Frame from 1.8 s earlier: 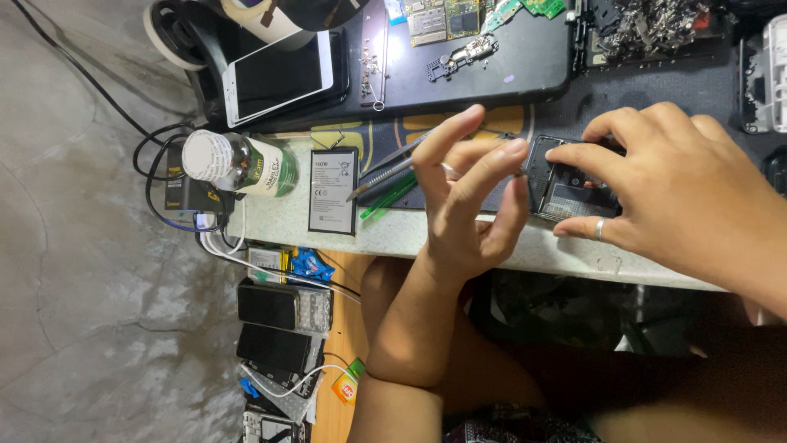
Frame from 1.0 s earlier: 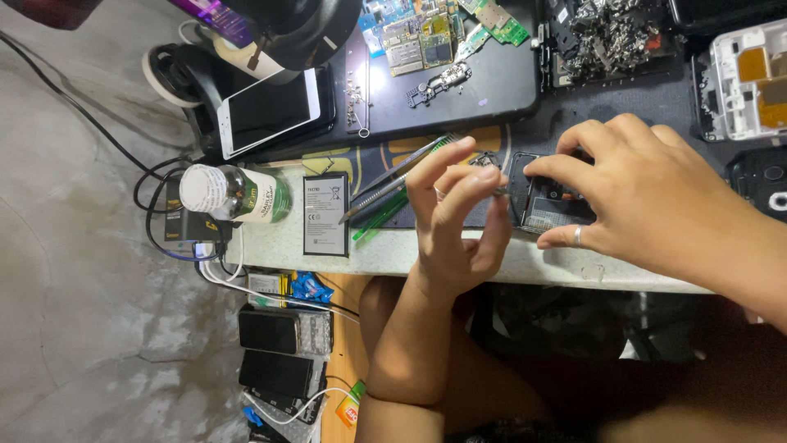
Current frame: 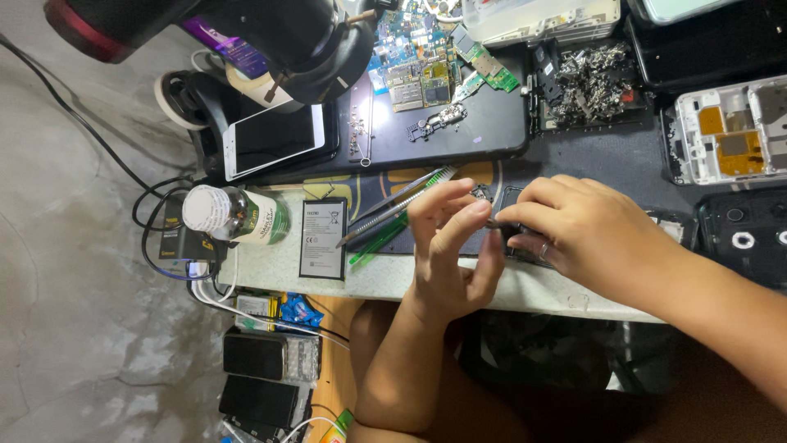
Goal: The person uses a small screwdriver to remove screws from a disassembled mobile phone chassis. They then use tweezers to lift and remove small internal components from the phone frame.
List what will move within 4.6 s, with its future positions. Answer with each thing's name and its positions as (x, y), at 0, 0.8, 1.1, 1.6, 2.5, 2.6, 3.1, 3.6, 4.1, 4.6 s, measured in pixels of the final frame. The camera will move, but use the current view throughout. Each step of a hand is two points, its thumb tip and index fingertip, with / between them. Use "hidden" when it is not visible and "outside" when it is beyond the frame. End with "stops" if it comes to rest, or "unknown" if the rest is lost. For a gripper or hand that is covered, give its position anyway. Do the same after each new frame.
small screwdriver with red cap: (489, 223) (466, 217) (466, 218) (476, 216) (486, 219) (484, 219) (476, 215) (455, 218) (486, 228) (503, 229)
black disassembled phone chassis: (578, 234) (561, 234) (558, 235) (559, 234) (561, 235) (562, 234) (562, 235) (550, 234) stops
left hand: (496, 228)/(478, 203) (485, 218)/(441, 199) (487, 215)/(444, 195) (491, 215)/(459, 200) (502, 219)/(480, 196) (504, 224)/(474, 198) (494, 216)/(456, 193) (483, 218)/(426, 196) (507, 231)/(475, 210) (504, 235)/(492, 213)
right hand: (517, 250)/(504, 218) (507, 249)/(501, 217) (505, 247)/(499, 218) (507, 245)/(501, 215) (510, 246)/(500, 212) (509, 245)/(503, 215) (511, 247)/(495, 219) (510, 245)/(506, 209) (523, 237)/(505, 207) (533, 234)/(509, 209)

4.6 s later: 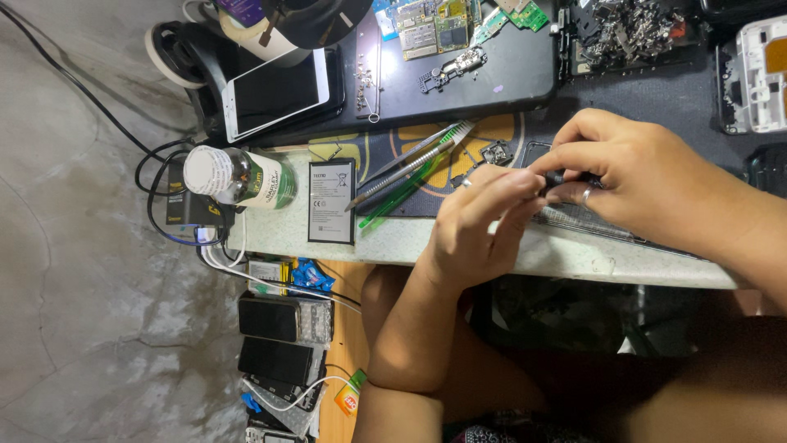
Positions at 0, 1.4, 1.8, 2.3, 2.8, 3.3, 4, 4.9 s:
right hand: (566, 195)/(539, 168) (581, 219)/(541, 202) (609, 211)/(538, 201) (609, 212)/(538, 202) (617, 211)/(543, 202) (610, 212)/(550, 202) (606, 214)/(543, 198) (571, 230)/(550, 199)

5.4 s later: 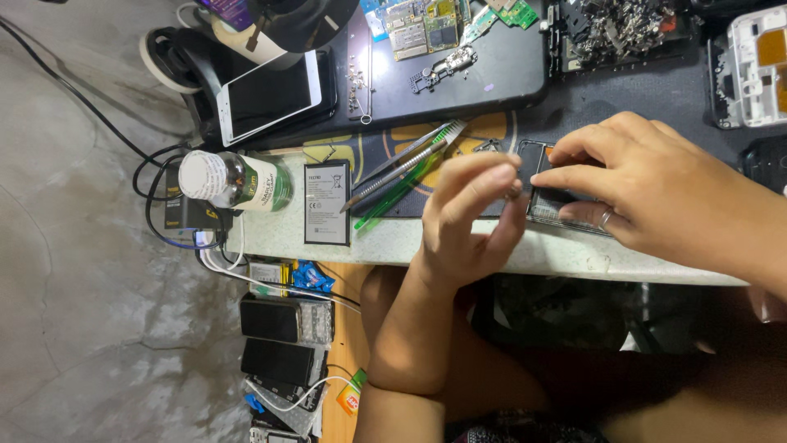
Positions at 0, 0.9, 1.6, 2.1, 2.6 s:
small screwdriver with red cap: (513, 188) (442, 188) (397, 191) (436, 179) (466, 179)
black disassembled phone chassis: (584, 192) (569, 190) (565, 199) (566, 189) (563, 182)
left hand: (525, 192)/(501, 174) (474, 184)/(398, 174) (436, 185)/(350, 182) (466, 181)/(395, 164) (490, 174)/(450, 150)
right hand: (565, 224)/(544, 181) (552, 199)/(533, 193) (492, 154)/(487, 141) (539, 228)/(531, 153) (536, 224)/(531, 153)

